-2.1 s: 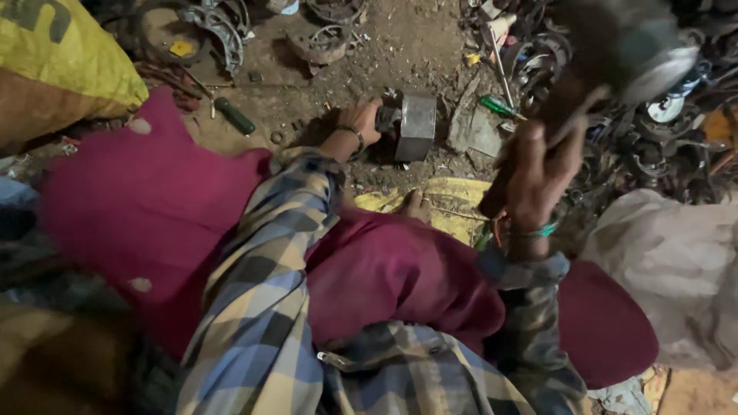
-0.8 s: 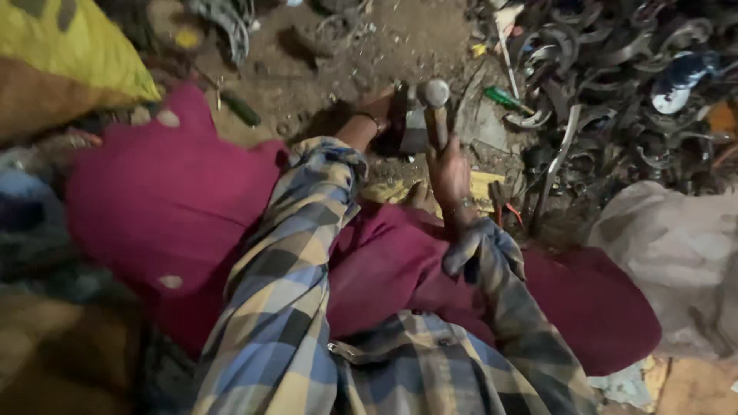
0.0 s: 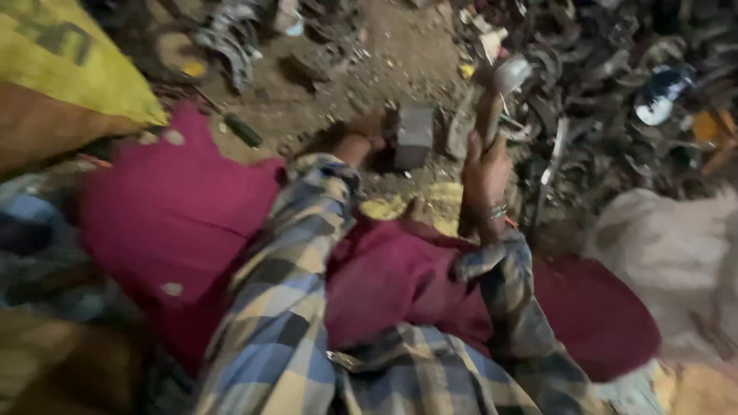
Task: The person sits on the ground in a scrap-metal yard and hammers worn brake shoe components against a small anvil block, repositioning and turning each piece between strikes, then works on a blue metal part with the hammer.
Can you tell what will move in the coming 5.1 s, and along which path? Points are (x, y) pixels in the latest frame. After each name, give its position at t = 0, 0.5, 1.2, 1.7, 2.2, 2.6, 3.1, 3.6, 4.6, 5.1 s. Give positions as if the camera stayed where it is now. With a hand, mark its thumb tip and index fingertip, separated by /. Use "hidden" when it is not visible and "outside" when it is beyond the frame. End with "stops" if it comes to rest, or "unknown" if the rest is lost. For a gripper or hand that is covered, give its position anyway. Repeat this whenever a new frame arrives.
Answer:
wooden-handled hammer: (498, 101) (426, 131) (431, 129) (611, 83) (463, 146) (466, 165) stops
black rag: hidden hidden hidden hidden (361, 139) (369, 124) (362, 142) (357, 143) (459, 135) (373, 47)
small dark metal scrap piece: (390, 122) (389, 123) (390, 121) (390, 124) (379, 119) (381, 114) (376, 115) (371, 116) (476, 116) hidden
left hand: (391, 141)/(388, 114) (381, 140)/(384, 119) (381, 141)/(384, 116) (381, 143)/(386, 113) (364, 136)/(358, 112) (367, 138)/(364, 109) (371, 141)/(363, 107) (364, 141)/(360, 114) (434, 140)/(452, 106) (368, 31)/(358, 10)
right hand: (468, 137)/(482, 137) (432, 149)/(455, 139) (439, 147)/(449, 140) (558, 117)/(568, 96) (461, 158)/(465, 170) (400, 134)/(394, 105) (395, 163)/(380, 149) outside (475, 124)/(490, 114) (690, 174)/(720, 183)

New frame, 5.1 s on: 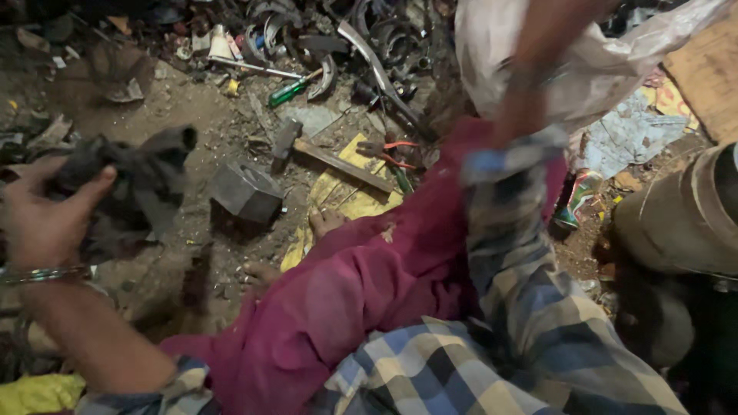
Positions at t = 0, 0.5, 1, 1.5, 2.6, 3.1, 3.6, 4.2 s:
black rag: (121, 194) (190, 237) stops
left hand: (117, 176)/(95, 169) (297, 149)/(293, 134) (373, 161)/(363, 149) (392, 171)/(393, 153) (417, 178)/(409, 142) (420, 182)/(414, 167) (431, 209)/(427, 178) (407, 183)/(388, 172)

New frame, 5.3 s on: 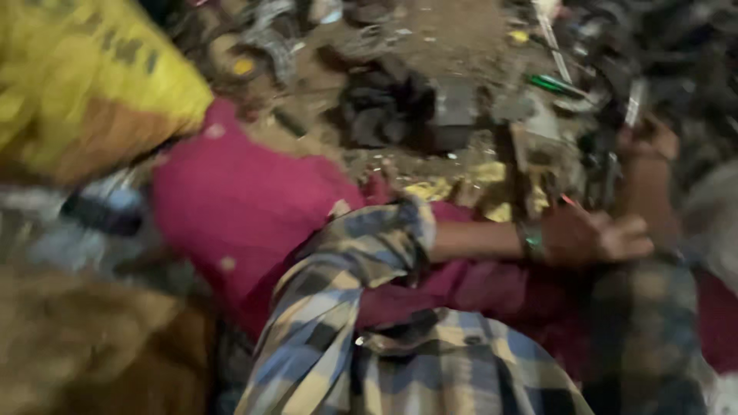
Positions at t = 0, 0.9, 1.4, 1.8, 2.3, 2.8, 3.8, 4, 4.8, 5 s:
wooden-handled hammer: (517, 144) (517, 144) (517, 144) (517, 144) (517, 144) (517, 144) (517, 144) (517, 144) (507, 132) (505, 131)
blue metal part: hidden hidden hidden hidden hidden hidden (454, 89) (447, 75) (443, 97) (441, 101)
left hand: (610, 249)/(654, 241) (654, 254)/(678, 228) (482, 251)/(486, 249) (301, 178)/(321, 156) (311, 213)/(337, 177) (337, 165)/(366, 151) (462, 115)/(460, 113) (459, 98)/(445, 90) (437, 115)/(431, 89) (426, 126)/(418, 103)
right hand: (650, 136)/(648, 140) (630, 139)/(629, 138) (619, 90)/(629, 86) (677, 110)/(690, 108) (679, 115)/(687, 114) outside (465, 123)/(462, 118) (471, 122)/(472, 112) (485, 152)/(489, 163) (485, 140)/(478, 147)

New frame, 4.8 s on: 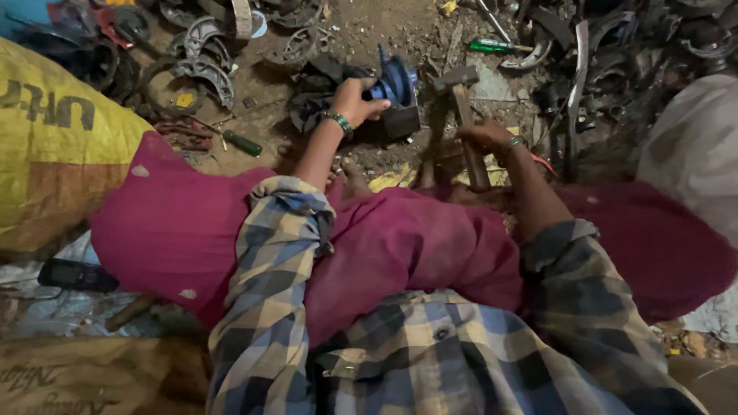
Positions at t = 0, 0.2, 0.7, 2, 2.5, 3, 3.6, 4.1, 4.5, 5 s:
wooden-handled hammer: (461, 104) (458, 103) (476, 43) (454, 56) (433, 73) (464, 62) (460, 65) (451, 59) (498, 37) (575, 5)
left hand: (391, 102)/(380, 77) (385, 115)/(372, 94) (380, 101)/(382, 98) (380, 90)/(379, 86) (375, 73)/(377, 77) (393, 107)/(378, 91) (378, 90)/(380, 86) (382, 91)/(383, 83) (377, 84)/(379, 82) (382, 88)/(384, 87)
right hand: (445, 128)/(454, 138) (442, 117)/(438, 124) (458, 104)/(475, 83) (448, 119)/(471, 87) (444, 129)/(461, 97) (457, 112)/(483, 85) (442, 110)/(473, 89) (440, 114)/(460, 83) (463, 103)/(489, 73) (496, 84)/(533, 47)

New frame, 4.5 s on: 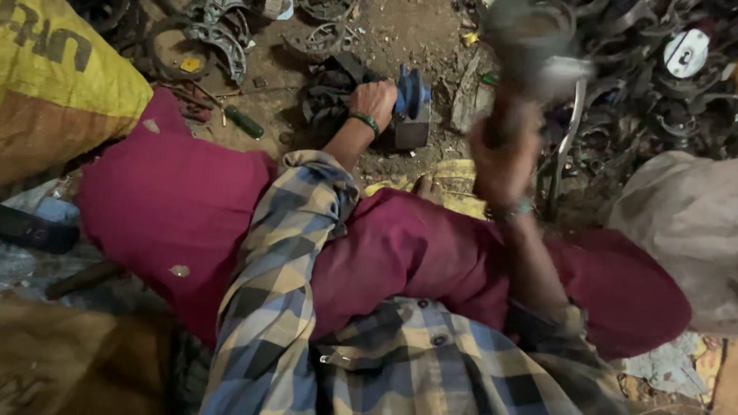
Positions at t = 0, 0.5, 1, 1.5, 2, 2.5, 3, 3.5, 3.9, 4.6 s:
wooden-handled hammer: (521, 75) (597, 62) (632, 36) (519, 63) (445, 101) (466, 88) (582, 57) (510, 64) (479, 94) (461, 103)
left hand: (387, 95)/(388, 93) (390, 99)/(392, 98) (386, 93)/(387, 93) (384, 92)/(385, 92) (387, 83)/(388, 86) (385, 95)/(386, 94) (385, 92)/(384, 94) (379, 92)/(378, 91) (387, 93)/(384, 85) (382, 114)/(378, 97)
right hand: (473, 129)/(504, 106) (509, 118)/(550, 91) (536, 110)/(570, 89) (484, 131)/(509, 109) (446, 147)/(465, 125) (460, 138)/(485, 103) (505, 116)/(529, 97) (479, 127)/(505, 111) (457, 147)/(472, 135) (443, 148)/(465, 132)

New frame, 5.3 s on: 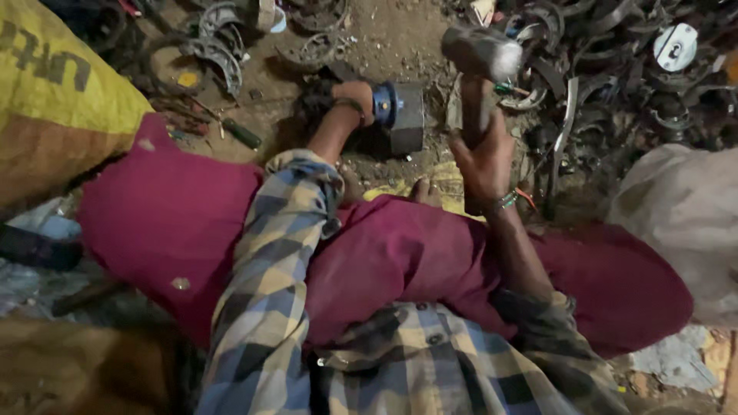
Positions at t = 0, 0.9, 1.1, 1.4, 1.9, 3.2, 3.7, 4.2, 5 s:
wooden-handled hammer: (479, 81) (478, 101) (475, 102) (493, 107) (494, 92) (538, 63) (472, 88) (433, 108) (505, 130)
blue metal part: (386, 104) (410, 98) (408, 109) (409, 105) (409, 103) (405, 103) (399, 98) stops
left hand: (368, 118)/(365, 106) (393, 99)/(392, 94) (384, 117)/(386, 112) (385, 117)/(387, 109) (385, 114)/(388, 107) (383, 95)/(382, 97) (379, 89)/(380, 91) (384, 87)/(383, 90) (392, 117)/(380, 89)
right hand: (454, 140)/(475, 126) (452, 144)/(471, 138) (451, 144)/(467, 137) (462, 143)/(491, 124) (470, 137)/(495, 117) (492, 127)/(522, 104) (456, 142)/(480, 123) (435, 153)/(453, 128) (486, 151)/(497, 156)

